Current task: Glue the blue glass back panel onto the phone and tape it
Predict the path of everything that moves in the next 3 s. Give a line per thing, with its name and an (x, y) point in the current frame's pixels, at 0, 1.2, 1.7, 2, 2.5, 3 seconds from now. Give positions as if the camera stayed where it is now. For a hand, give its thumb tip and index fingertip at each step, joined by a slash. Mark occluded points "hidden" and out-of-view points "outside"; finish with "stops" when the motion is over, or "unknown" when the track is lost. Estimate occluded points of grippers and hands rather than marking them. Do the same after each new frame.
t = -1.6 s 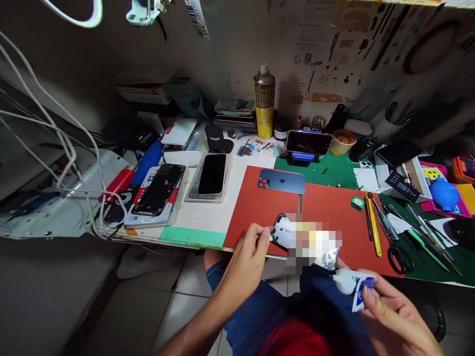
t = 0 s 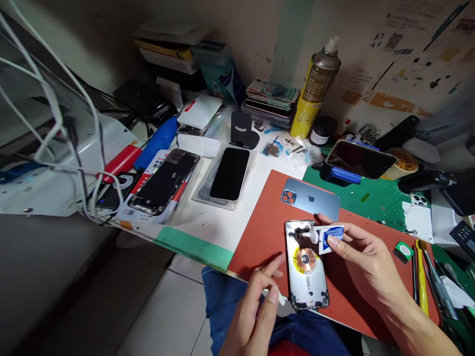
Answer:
blue and white glue tube: (327, 237) (307, 229) (305, 229) (305, 228) (308, 228) (305, 233)
small white glue cap: (281, 299) (261, 264) stops
left hand: (270, 287)/(280, 291) (255, 265)/(260, 263) stops
right hand: (330, 237)/(324, 233) (311, 232)/(306, 230) (310, 232)/(303, 228) (310, 231)/(307, 229) (312, 230)/(311, 229) (318, 242)/(305, 232)

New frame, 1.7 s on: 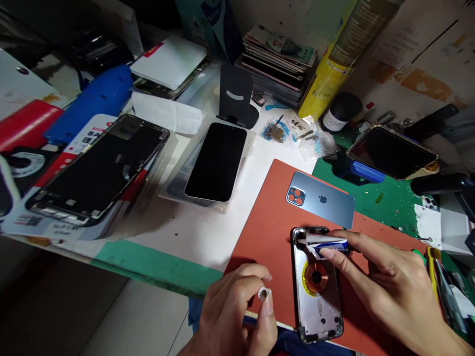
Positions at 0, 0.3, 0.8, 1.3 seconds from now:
right hand: (332, 250)/(323, 244) (334, 250)/(328, 246) (339, 249)/(334, 246) (345, 267)/(331, 255)

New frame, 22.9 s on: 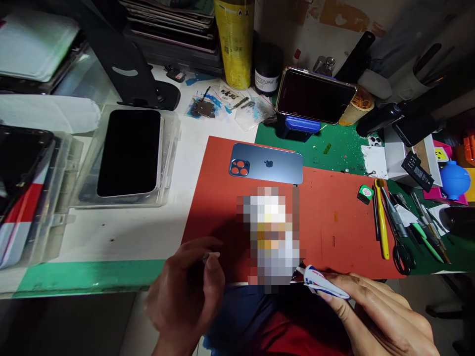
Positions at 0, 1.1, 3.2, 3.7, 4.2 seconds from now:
blue and white glue tube: (324, 283) (340, 291) (299, 199) stops
right hand: (342, 284)/(331, 290) (344, 295)/(343, 289) (296, 200)/(294, 194) (297, 200)/(294, 194) (300, 202)/(297, 196)

